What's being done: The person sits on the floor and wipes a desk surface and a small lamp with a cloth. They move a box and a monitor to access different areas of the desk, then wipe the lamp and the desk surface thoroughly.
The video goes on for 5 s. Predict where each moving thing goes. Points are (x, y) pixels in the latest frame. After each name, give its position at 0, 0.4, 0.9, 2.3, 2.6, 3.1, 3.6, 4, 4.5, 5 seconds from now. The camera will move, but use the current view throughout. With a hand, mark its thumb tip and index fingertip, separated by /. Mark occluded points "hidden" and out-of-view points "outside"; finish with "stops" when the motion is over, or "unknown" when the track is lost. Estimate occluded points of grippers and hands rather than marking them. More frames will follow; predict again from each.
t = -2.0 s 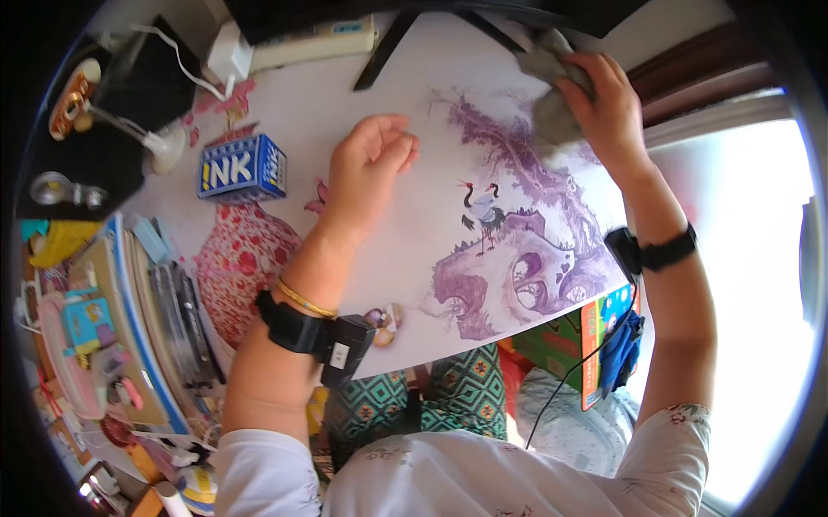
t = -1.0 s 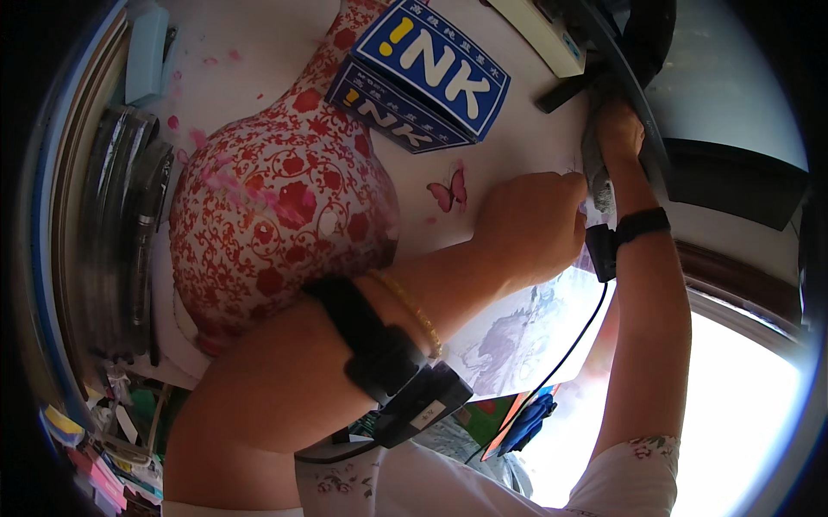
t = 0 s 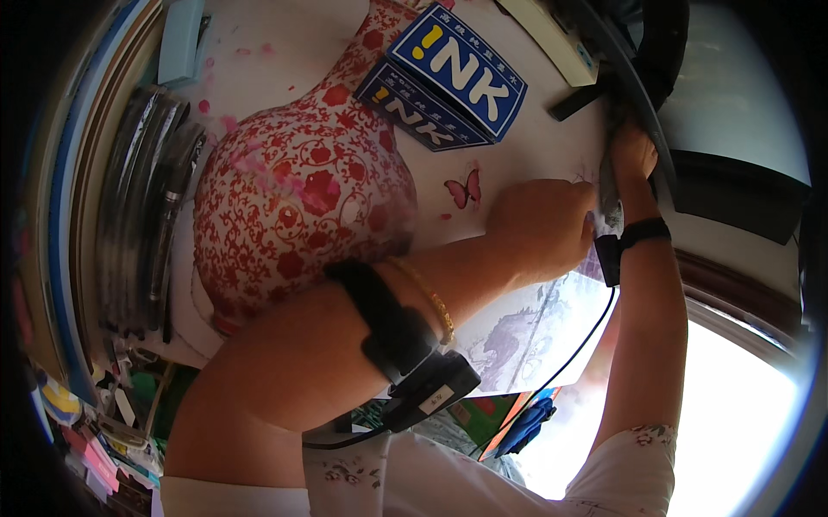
gray-green cloth: (608, 174) (610, 172) (609, 188) (640, 234) (607, 144) (605, 156) (597, 151) (601, 144) (601, 159) (600, 160)
right hand: (624, 120)/(628, 106) (616, 99)/(622, 86) (614, 122)/(619, 105) (721, 239)/(713, 221) (609, 148)/(625, 118) (599, 105)/(615, 92) (608, 107)/(614, 97) (607, 84)/(615, 80) (598, 86)/(612, 75) (605, 99)/(607, 83)

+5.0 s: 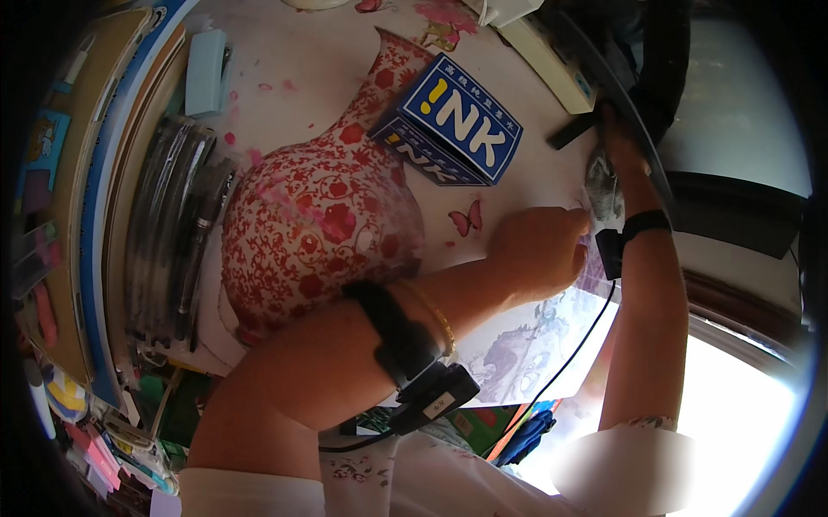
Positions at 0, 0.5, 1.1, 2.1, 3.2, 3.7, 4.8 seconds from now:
gray-green cloth: (602, 181) (598, 196) (593, 181) (586, 182) (595, 200) (579, 181) (614, 211)
right hand: (608, 121)/(610, 104) (602, 138)/(613, 133) (606, 136)/(622, 120) (588, 100)/(594, 81) (603, 130)/(613, 100) (583, 104)/(589, 90) (629, 158)/(629, 150)

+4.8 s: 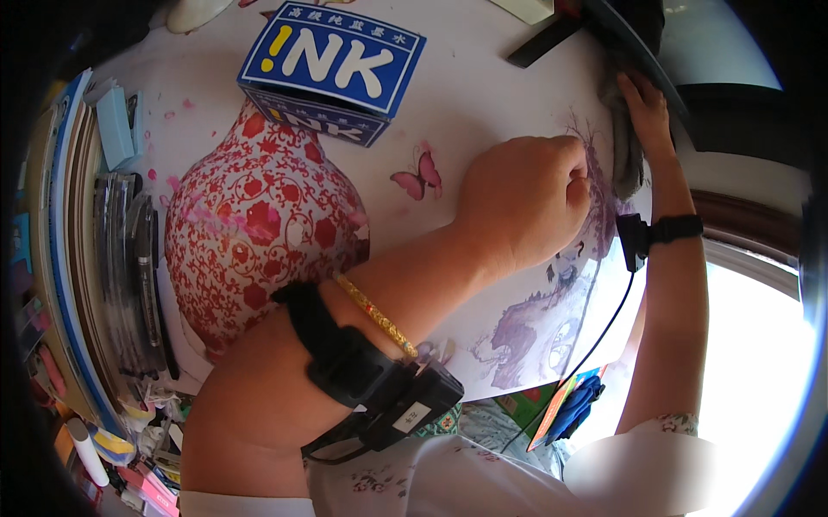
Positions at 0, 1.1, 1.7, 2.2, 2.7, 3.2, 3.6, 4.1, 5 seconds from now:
gray-green cloth: (624, 140) (625, 123) (628, 146) (607, 124) (617, 142) (553, 104) (573, 135) (571, 146) (533, 154)
red artificial flower: hidden hidden hidden hidden (559, 19) (559, 19) (559, 19) (559, 19) (596, 52)
left hand: (578, 180)/(572, 178) (567, 191)/(567, 189) (575, 187)/(570, 188) (581, 196)/(576, 197) (569, 187)/(563, 180) (550, 187)/(547, 179) (550, 191)/(547, 183) (555, 190)/(550, 181) (516, 151)/(516, 132)
right hand: (624, 74)/(622, 67) (613, 64)/(604, 47) (615, 85)/(606, 61) (574, 37)/(571, 6) (630, 105)/(633, 72) (577, 135)/(562, 95) (573, 72)/(585, 56) (571, 75)/(579, 52) (566, 98)/(570, 56)

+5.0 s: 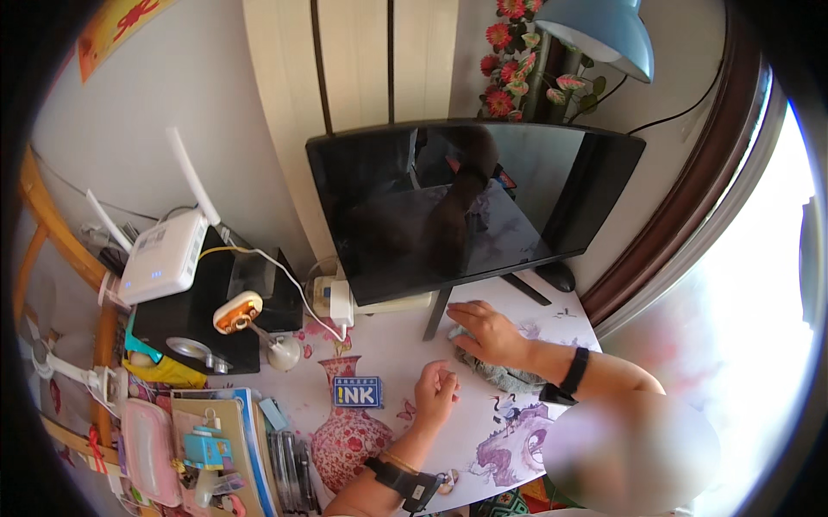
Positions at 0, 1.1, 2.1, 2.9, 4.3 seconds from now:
red artificial flower: (452, 311) (438, 317) (451, 304) (239, 290) (487, 390)
left hand: (453, 373)/(450, 363) (425, 353)/(427, 327) (453, 323)/(449, 315) (237, 300)/(229, 296) (478, 397)/(468, 387)
right hand: (460, 335)/(451, 312) (476, 339)/(454, 335) (468, 319)/(461, 310) (485, 350)/(477, 348) (502, 397)/(502, 379)

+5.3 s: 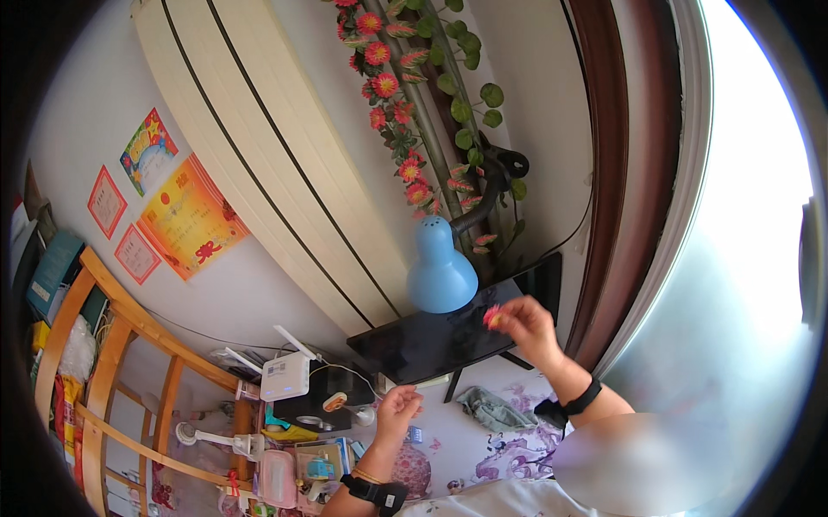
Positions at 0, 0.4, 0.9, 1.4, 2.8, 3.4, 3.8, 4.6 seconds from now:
gray-green cloth: (493, 410) (493, 410) (493, 410) (493, 410) (485, 398) (546, 404) (456, 495) (498, 485)
blue ink box: (414, 434) (414, 434) (414, 434) (414, 434) (414, 434) (414, 434) (414, 434) (520, 383)
red artificial flower: (493, 317) (515, 194) (487, 141) (489, 142) hidden hidden hidden hidden
left hand: (416, 400)/(415, 389) (404, 412)/(405, 407) (392, 424)/(391, 418) (396, 436)/(396, 430) (439, 480)/(435, 472) (437, 481)/(433, 473) (413, 480)/(410, 472) (515, 393)/(514, 374)
right hand: (502, 318)/(502, 314) (525, 197)/(523, 190) (498, 135)/(500, 130) (516, 146)/(515, 138) (474, 411)/(463, 400) (533, 423)/(532, 401) (456, 502)/(448, 497) (454, 493)/(447, 480)

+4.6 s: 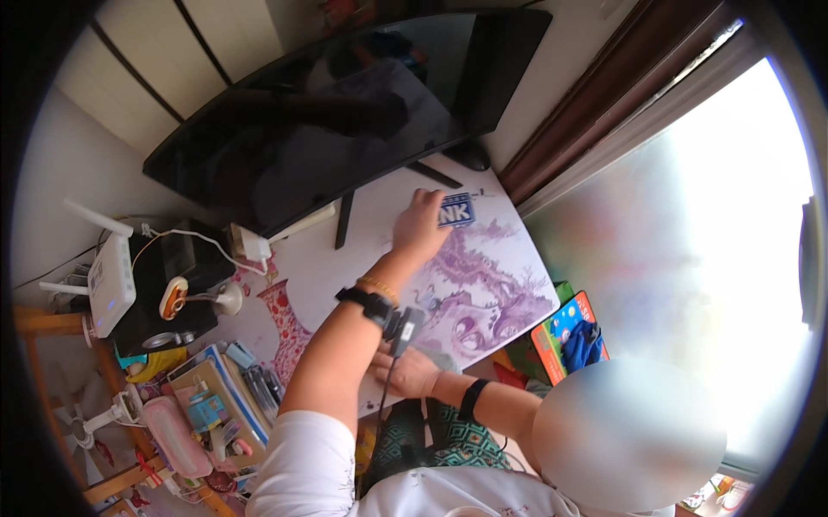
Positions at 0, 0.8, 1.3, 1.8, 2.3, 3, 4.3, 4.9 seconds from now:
gray-green cloth: (433, 358) (341, 352) (346, 360) (361, 374) (382, 392) (347, 377) (306, 259) (256, 290)
blue ink box: (454, 211) (495, 177) (499, 176) (502, 185) stops
left hand: (446, 225)/(443, 196) (483, 181)/(492, 170) (504, 195)/(491, 167) (478, 226)/(467, 187) (355, 369)/(327, 344) (342, 367)/(348, 349) (311, 321)/(299, 312) (292, 333)/(282, 329)
right hand: (386, 384)/(372, 369) (385, 394)/(366, 373) (398, 400)/(377, 384) (391, 384)/(376, 373) (386, 359)/(362, 347) (378, 310)/(356, 309) (320, 246)/(316, 213) (266, 276)/(256, 243)

